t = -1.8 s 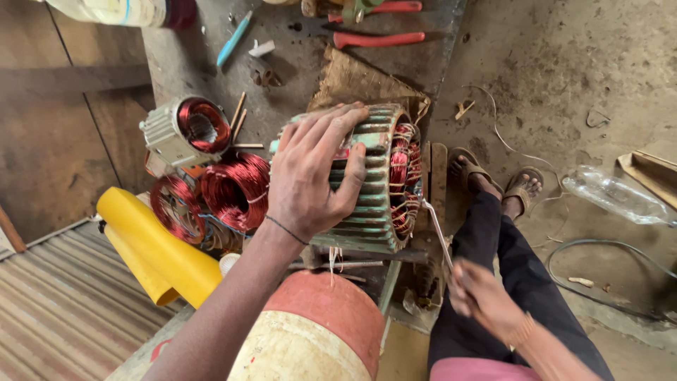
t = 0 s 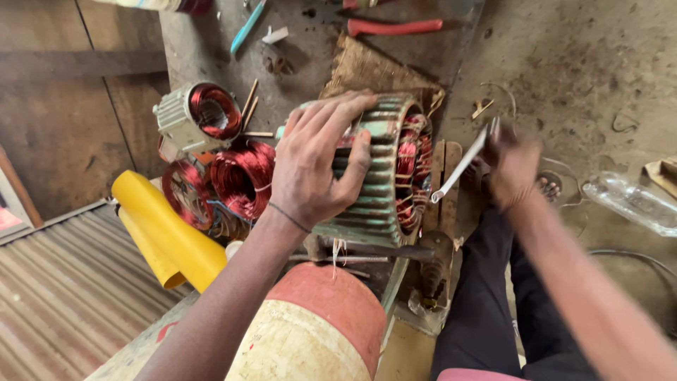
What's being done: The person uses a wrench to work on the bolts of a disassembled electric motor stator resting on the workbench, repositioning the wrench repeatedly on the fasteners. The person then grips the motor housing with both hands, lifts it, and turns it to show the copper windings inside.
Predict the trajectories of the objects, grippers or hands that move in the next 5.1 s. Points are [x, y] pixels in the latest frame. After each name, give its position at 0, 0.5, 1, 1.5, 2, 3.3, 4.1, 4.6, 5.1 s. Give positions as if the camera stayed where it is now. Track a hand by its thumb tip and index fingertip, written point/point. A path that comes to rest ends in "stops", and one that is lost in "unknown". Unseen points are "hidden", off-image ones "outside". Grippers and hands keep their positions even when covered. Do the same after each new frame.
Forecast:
silver wrench: [461, 167] [452, 232] [451, 231] [464, 136] [451, 244] [450, 244] [455, 198] [456, 199] [458, 232]
right hand: [489, 139]/[488, 124] [481, 289]/[477, 285] [479, 266]/[475, 257] [498, 81]/[492, 75] [474, 311]/[466, 306] [475, 286]/[469, 282] [513, 148]/[482, 153] [506, 145]/[487, 148] [478, 284]/[463, 263]

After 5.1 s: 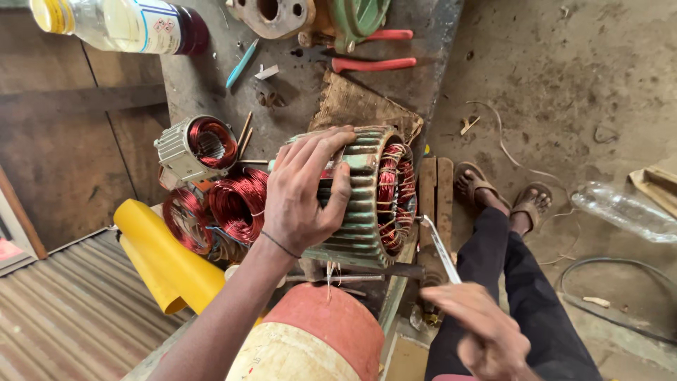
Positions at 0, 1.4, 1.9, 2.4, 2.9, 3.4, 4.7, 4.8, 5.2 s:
silver wrench: [442, 252] hidden hidden [447, 126] [480, 251] [465, 240] hidden hidden hidden
large green finned motor stator with copper windings: [352, 197] [359, 196] [364, 198] [368, 200] [373, 202] [368, 189] [357, 174] [354, 177] [354, 180]
left hand: [343, 168]/[347, 135] [329, 167]/[337, 139] unknown
right hand: [462, 301]/[448, 281] [435, 220]/[432, 210] [456, 109]/[458, 97] [436, 134]/[438, 129] [477, 248]/[474, 236] [470, 241]/[465, 237] [407, 291]/[387, 281] [409, 291]/[388, 283] [417, 288]/[395, 284]

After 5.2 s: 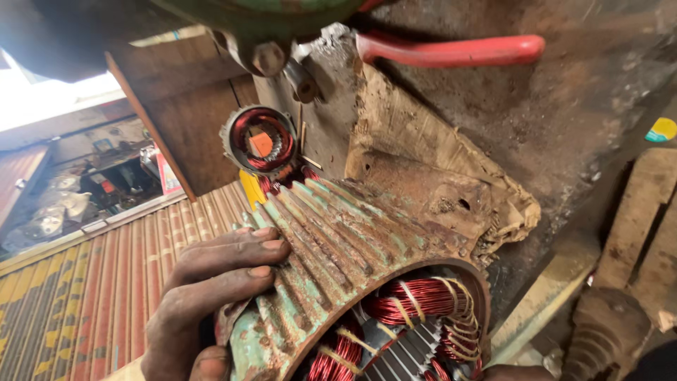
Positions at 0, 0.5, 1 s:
silver wrench: hidden [610, 243] [580, 355]
large green finned motor stator with copper windings: [354, 291] [356, 312] [345, 380]
left hand: [204, 347]/[253, 276] [199, 350]/[249, 262] [230, 336]/[262, 254]
right hand: outside/[492, 370] outside/[497, 356] [595, 363]/[569, 351]

